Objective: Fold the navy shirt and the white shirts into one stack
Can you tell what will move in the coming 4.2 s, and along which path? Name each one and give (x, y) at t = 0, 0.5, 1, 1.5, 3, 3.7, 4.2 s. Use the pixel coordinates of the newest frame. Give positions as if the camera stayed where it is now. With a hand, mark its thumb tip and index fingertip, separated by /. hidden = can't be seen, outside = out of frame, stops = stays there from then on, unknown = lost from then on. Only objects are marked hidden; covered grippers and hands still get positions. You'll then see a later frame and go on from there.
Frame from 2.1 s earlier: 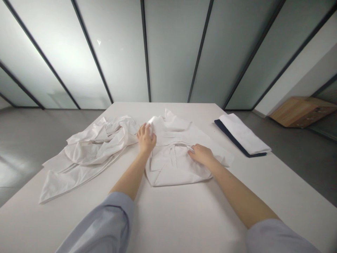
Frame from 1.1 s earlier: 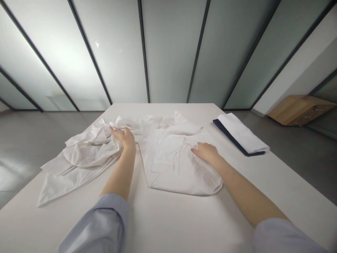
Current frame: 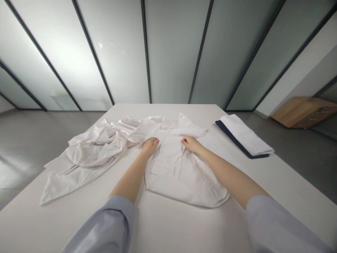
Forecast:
white long-sleeved shirt: (174, 157) (179, 155) (179, 155) (173, 147) (175, 149) (176, 163) (177, 165)
left hand: (157, 141)/(158, 139) (162, 146)/(159, 141) (166, 147)/(158, 144) (157, 142)/(155, 141) (161, 149)/(158, 141) stops

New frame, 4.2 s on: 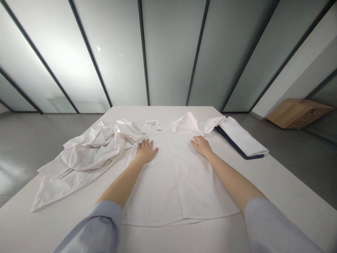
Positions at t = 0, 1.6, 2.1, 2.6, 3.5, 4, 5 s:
white long-sleeved shirt: (175, 167) (174, 167) (174, 168) (173, 168) (173, 170) (177, 178) (174, 177)
right hand: (193, 141)/(193, 139) (193, 147)/(190, 145) (194, 146)/(191, 145) (192, 148)/(189, 144) (188, 154)/(190, 146) (195, 138)/(194, 136) (174, 130)/(174, 133)

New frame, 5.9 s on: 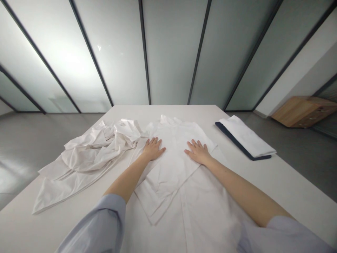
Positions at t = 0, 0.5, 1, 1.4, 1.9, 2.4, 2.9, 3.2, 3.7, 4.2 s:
left hand: (165, 148)/(161, 141) (145, 139)/(144, 129) (117, 114)/(123, 113) (161, 144)/(162, 140) (157, 144)/(159, 140) (158, 146)/(159, 143) (150, 143)/(154, 137) (147, 143)/(150, 136) (139, 142)/(141, 139) (141, 144)/(145, 141)
right hand: (185, 151)/(187, 143) (185, 150)/(188, 143) (186, 150)/(187, 143) (189, 149)/(189, 146) (189, 138)/(192, 125) unknown

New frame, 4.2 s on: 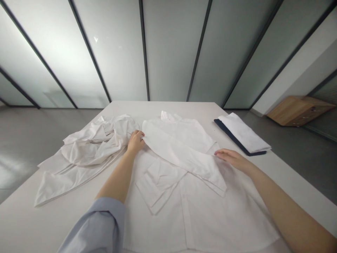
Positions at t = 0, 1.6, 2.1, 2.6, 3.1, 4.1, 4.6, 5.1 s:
white long-sleeved shirt: (178, 173) (177, 173) (175, 172) (176, 171) (175, 172) (176, 174) (175, 177) (175, 181)
right hand: (216, 156)/(215, 157) (192, 147)/(192, 141) (191, 146)/(191, 141) (190, 149)/(190, 142) (190, 149)/(190, 143) (190, 152)/(190, 145) (182, 138)/(183, 134) (180, 137)/(184, 139)

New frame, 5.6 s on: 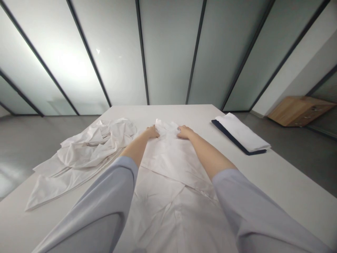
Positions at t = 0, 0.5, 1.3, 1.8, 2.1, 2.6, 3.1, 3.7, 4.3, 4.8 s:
white long-sleeved shirt: (173, 184) (174, 184) (173, 185) (173, 184) (174, 184) (175, 184) (174, 172) (173, 160) (174, 154) (173, 149)
left hand: (158, 135)/(155, 128) (159, 131)/(159, 130) (155, 132)/(157, 133) (159, 140)/(158, 134) (159, 141)/(157, 134) (151, 145)/(148, 140) (161, 145)/(157, 142) (159, 144)/(154, 140) (157, 143)/(154, 144) (165, 149)/(156, 146)
right hand: (178, 135)/(177, 131) (181, 134)/(181, 133) (180, 129)/(181, 128) (173, 139)/(175, 133) (175, 140)/(176, 134) (192, 145)/(191, 140) (183, 146)/(187, 141) (184, 140)/(186, 137) (186, 148)/(187, 141) (186, 146)/(189, 147)

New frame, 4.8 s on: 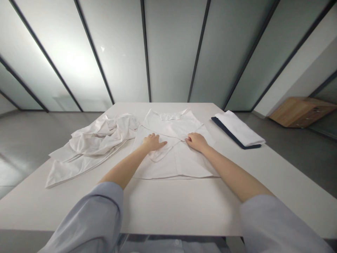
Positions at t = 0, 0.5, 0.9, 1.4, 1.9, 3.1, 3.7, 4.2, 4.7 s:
white long-sleeved shirt: (174, 143) (176, 141) (175, 139) (174, 139) (175, 140) (175, 135) (184, 138) (178, 145) (178, 145)
left hand: (167, 142)/(159, 140) (166, 143)/(158, 138) (168, 147)/(165, 146) (168, 148)/(164, 147) (173, 153)/(167, 146) (135, 150)/(140, 151) (136, 115)/(137, 116) (164, 141)/(158, 137) (164, 145)/(163, 137)
right hand: (187, 140)/(189, 142) (183, 150)/(185, 146) (180, 149)/(183, 143) (181, 149)/(183, 144) (180, 152)/(181, 151) (225, 159)/(213, 154) (247, 109)/(243, 113) (190, 141)/(192, 135) (188, 149)/(189, 142)

